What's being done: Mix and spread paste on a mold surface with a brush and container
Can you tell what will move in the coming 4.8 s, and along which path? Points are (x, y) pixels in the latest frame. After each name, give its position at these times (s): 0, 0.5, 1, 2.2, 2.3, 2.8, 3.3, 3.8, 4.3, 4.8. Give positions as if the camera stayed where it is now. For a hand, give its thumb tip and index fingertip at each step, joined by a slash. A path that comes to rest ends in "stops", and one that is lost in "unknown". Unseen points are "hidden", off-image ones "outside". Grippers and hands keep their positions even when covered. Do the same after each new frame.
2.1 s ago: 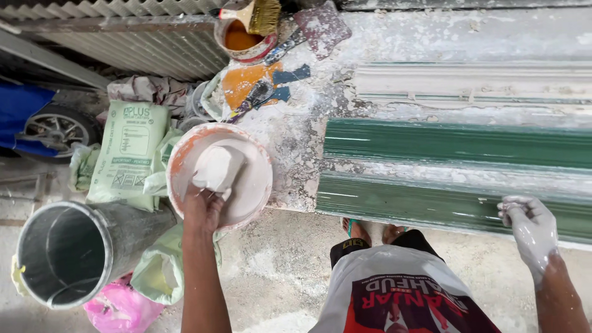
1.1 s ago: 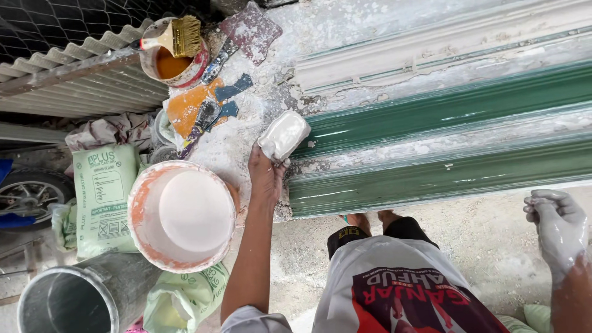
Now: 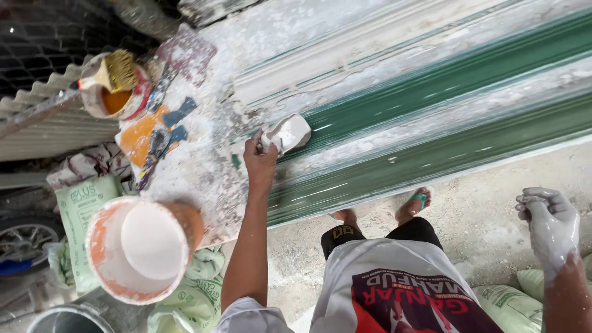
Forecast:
white plaster-coated plastic scoop: (289, 134) (439, 75) outside outside outside outside outside outside (563, 110) (308, 193)
left hand: (273, 144)/(262, 130) (412, 78)/(397, 62) outside outside outside outside outside outside (546, 129)/(535, 118) (325, 195)/(309, 190)
right hand: (530, 202)/(527, 193) outside outside outside outside outside outside outside outside outside

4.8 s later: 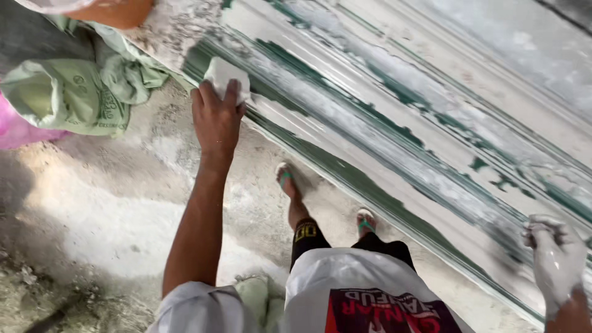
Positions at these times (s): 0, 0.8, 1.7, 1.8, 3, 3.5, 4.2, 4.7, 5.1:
white plaster-coated plastic scoop: (228, 80) (192, 50) (171, 40) outside outside outside outside hidden hidden
left hand: (244, 108)/(233, 83) (206, 77)/(196, 52) (186, 70)/(170, 45) (194, 35)/(174, 4) (203, 23)/(185, 19) (265, 11)/(246, 8) (371, 86)/(343, 76) (551, 205)/(514, 188) outside
right hand: (534, 226)/(533, 224) (481, 228)/(480, 220) (467, 213)/(463, 206) (447, 193)/(446, 185) outside (240, 6)/outside (356, 96)/(343, 73) (532, 207)/(514, 183) outside

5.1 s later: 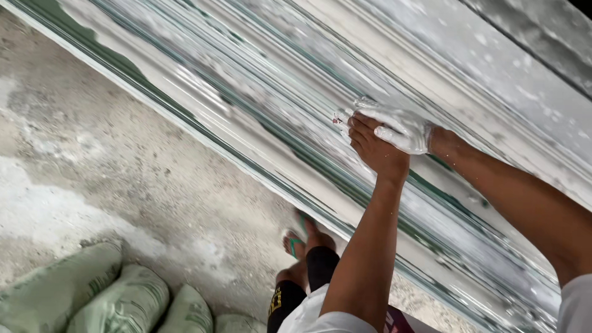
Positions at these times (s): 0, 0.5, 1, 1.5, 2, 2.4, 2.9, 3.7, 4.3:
left hand: (388, 131)/(360, 116) (537, 234)/(503, 220) outside/(574, 291) outside outside outside outside outside outside
right hand: (373, 131)/(357, 112) (516, 251)/(496, 226) outside outside outside (501, 228)/(510, 202) (315, 86)/(318, 51) outside outside

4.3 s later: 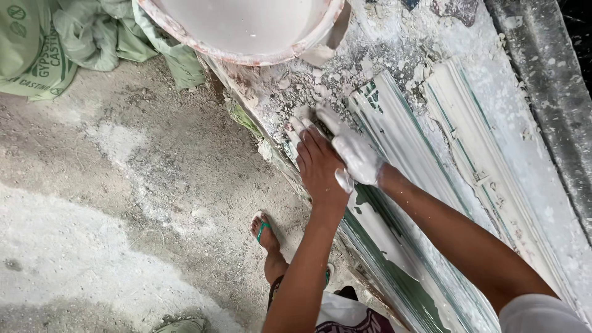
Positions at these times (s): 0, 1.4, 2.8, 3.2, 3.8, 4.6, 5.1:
left hand: (337, 162)/(312, 131) outside outside outside outside outside outside/(251, 317)
right hand: (338, 139)/(319, 109) outside outside outside outside (426, 310)/(434, 299) (363, 218)/(377, 185)

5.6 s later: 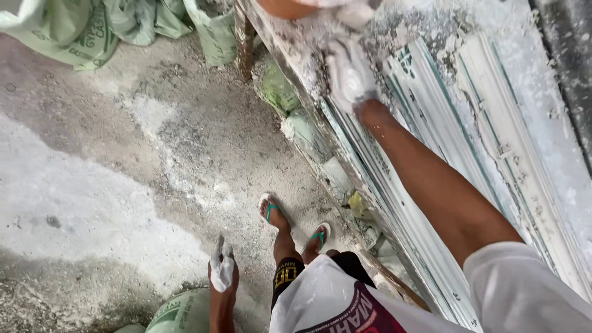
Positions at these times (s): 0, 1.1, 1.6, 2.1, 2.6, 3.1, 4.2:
white plaster-coated plastic scoop: (357, 12) (357, 12) (376, 15) outside outside outside (413, 49)
left hand: (217, 264)/(219, 239) (317, 31)/(329, 39) (348, 51)/(340, 55) outside outside outside (382, 49)/(385, 21)
right hand: (332, 55)/(335, 40) (469, 241)/(459, 229) (483, 272)/(488, 270) (474, 265)/(480, 266) (471, 248)/(473, 248) (469, 256)/(474, 258) (476, 308)/(480, 308)

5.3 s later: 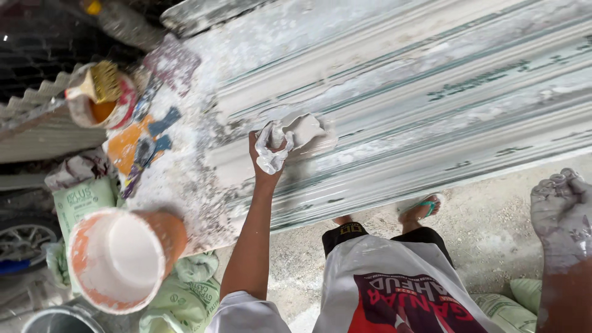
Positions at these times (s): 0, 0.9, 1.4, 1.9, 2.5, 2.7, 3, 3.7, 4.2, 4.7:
white plaster-coated plastic scoop: (300, 133) outside outside outside outside outside outside outside outside (390, 126)
left hand: (289, 143)/(275, 128) outside outside outside outside outside outside outside outside/(586, 107) (388, 142)/(368, 145)
right hand: (569, 177)/(569, 181) outside outside outside outside outside outside outside outside (465, 47)/(461, 60)

